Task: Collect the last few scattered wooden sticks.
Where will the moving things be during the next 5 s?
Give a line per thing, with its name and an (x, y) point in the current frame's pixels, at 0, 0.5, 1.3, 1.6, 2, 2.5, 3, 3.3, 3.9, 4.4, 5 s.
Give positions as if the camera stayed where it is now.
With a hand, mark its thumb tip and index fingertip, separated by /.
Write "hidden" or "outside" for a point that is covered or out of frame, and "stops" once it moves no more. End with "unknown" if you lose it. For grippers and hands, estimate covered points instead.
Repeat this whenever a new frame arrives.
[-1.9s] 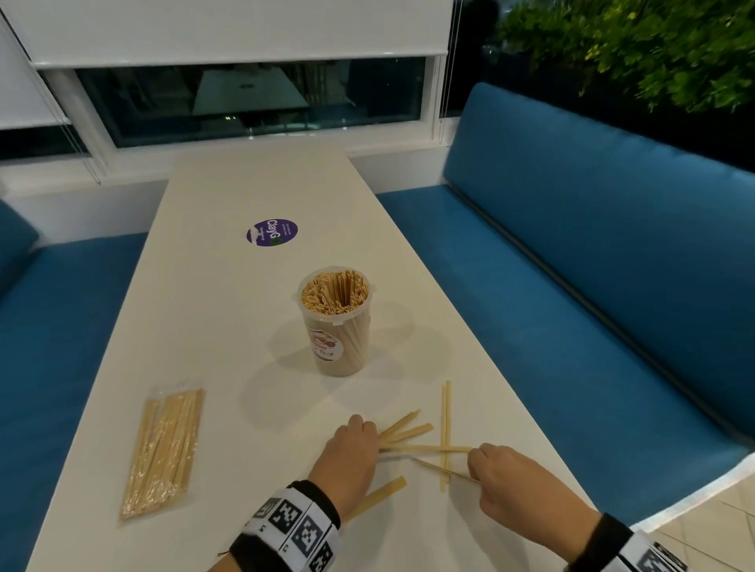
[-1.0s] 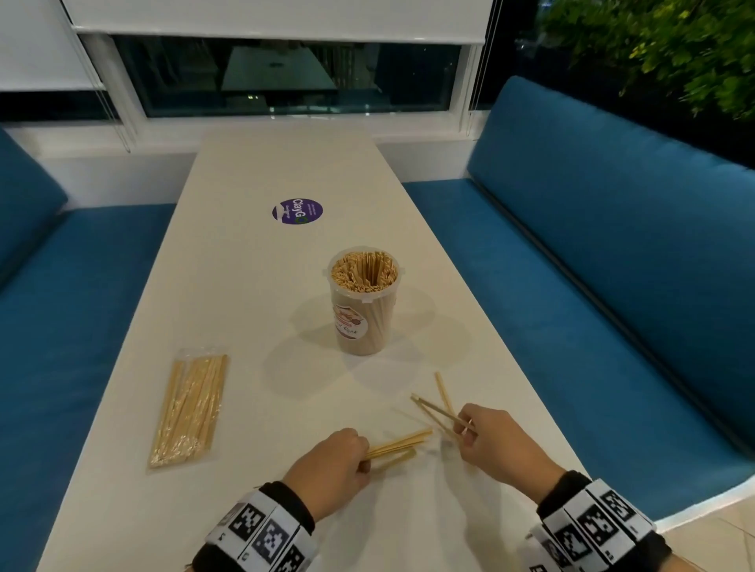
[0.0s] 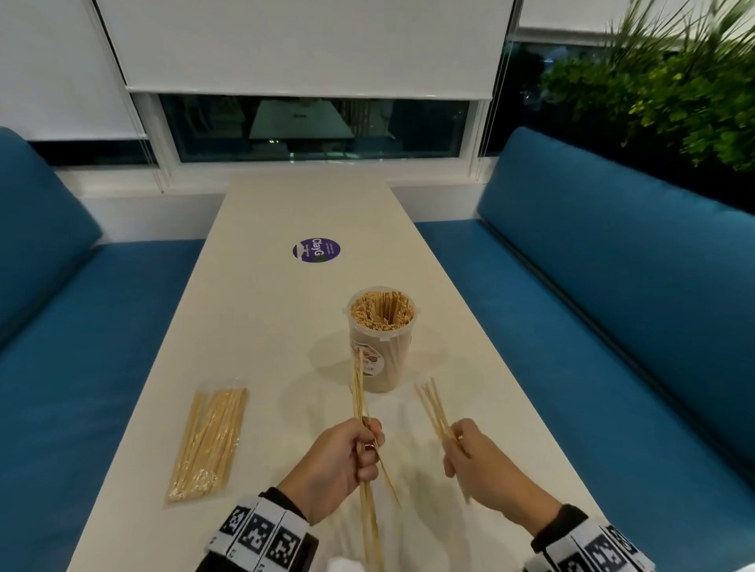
bunch of wooden sticks: (363, 442) (370, 419) (353, 365) (342, 346) (361, 363) (396, 380) (408, 347) (375, 370) (384, 341) (378, 349) (398, 303)
left hand: (370, 435)/(379, 434) (403, 387)/(400, 400) (346, 330)/(367, 374) (367, 334)/(369, 330) (389, 360)/(393, 392) (404, 399)/(408, 421) (302, 346)/(374, 364) (332, 352)/(381, 352) (367, 374)/(365, 403) (355, 368)/(361, 391) (227, 421)/(239, 422)
right hand: (443, 433)/(443, 445) (368, 422)/(356, 404) (400, 378)/(364, 401) (392, 386)/(356, 417) (365, 385)/(342, 393) (363, 367)/(377, 366) (413, 306)/(400, 341) (344, 348)/(346, 380) (377, 314)/(433, 258) (382, 319)/(382, 327) (404, 276)/(396, 275)

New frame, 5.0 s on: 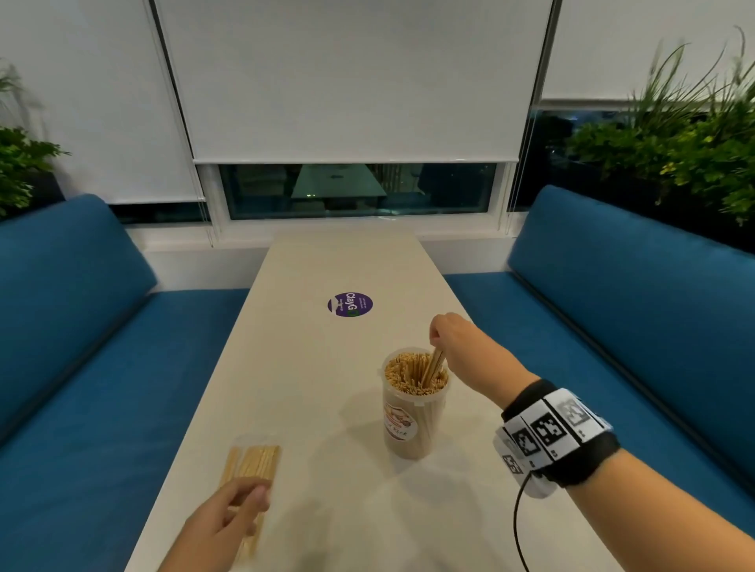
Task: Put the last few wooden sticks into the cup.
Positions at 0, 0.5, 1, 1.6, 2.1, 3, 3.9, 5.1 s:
bundle of flat wooden sticks: (249, 486) (249, 486) (239, 517) (306, 546) outside outside outside outside
clear plastic bag: (249, 478) (249, 478) (235, 517) (298, 544) outside outside outside outside
left hand: (263, 485)/(274, 487) (233, 511)/(229, 504) (258, 515)/(229, 488) (340, 517)/(338, 497) (355, 464)/(363, 502) (378, 561)/outside (377, 571)/outside outside
right hand: (439, 340)/(431, 339) (397, 374)/(396, 354) (383, 389)/(393, 350) (333, 435)/(324, 430) (356, 484)/(355, 493) outside (439, 517)/(448, 519) (435, 556)/(422, 551)

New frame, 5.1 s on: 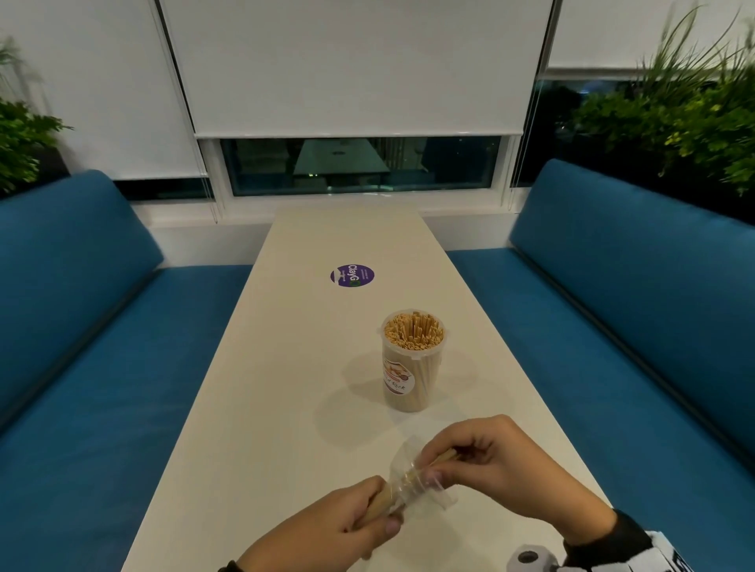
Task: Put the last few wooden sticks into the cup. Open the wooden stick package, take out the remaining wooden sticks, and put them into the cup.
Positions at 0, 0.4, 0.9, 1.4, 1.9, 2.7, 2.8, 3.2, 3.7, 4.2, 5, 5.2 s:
bundle of flat wooden sticks: (401, 489) (399, 495) (450, 448) (452, 437) (423, 375) (440, 282) (433, 289) (436, 297) (446, 302) (411, 314) hidden hidden
clear plastic bag: (407, 488) (405, 490) (369, 493) hidden hidden hidden hidden hidden hidden hidden hidden hidden
left hand: (407, 512)/(389, 509) (410, 517)/(410, 500) (385, 512)/(388, 511) (432, 524)/(378, 409) (443, 391)/(454, 381) (417, 369)/(367, 311) (424, 378)/(366, 325) (440, 365)/(388, 316) (438, 364)/(396, 316) (439, 362)/(392, 315) (435, 369)/(386, 314) (428, 371)/(379, 311)
right hand: (426, 473)/(414, 467) (416, 480)/(407, 477) (482, 430)/(475, 421) (487, 426)/(477, 417) (411, 377)/(427, 320) (439, 249)/(434, 271) (430, 257)/(426, 279) (438, 264)/(435, 286) (434, 275)/(438, 299) (388, 320)/(409, 260) (385, 337)/(382, 303) (388, 340)/(379, 306)

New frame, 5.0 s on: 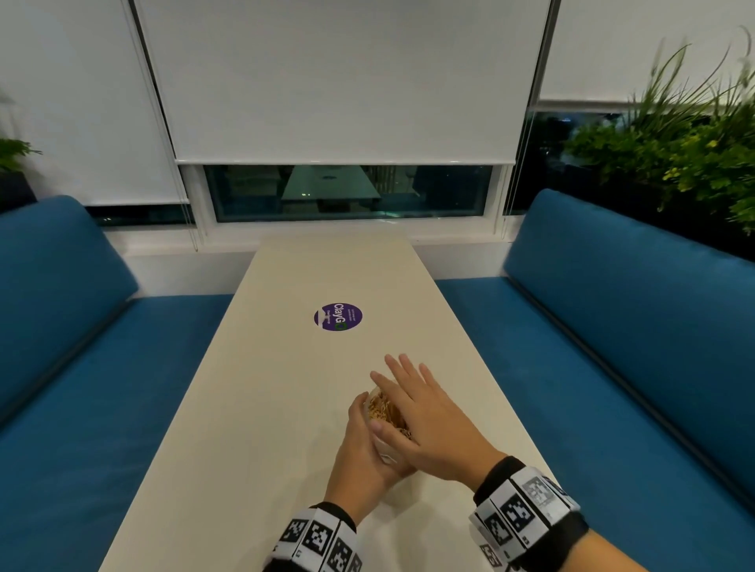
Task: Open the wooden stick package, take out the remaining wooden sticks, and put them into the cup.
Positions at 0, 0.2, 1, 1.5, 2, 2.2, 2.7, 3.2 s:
left hand: (430, 462)/(372, 384) (422, 462)/(363, 380) outside outside outside outside outside outside
right hand: (369, 423)/(367, 374) (373, 430)/(363, 379) outside outside outside outside outside outside

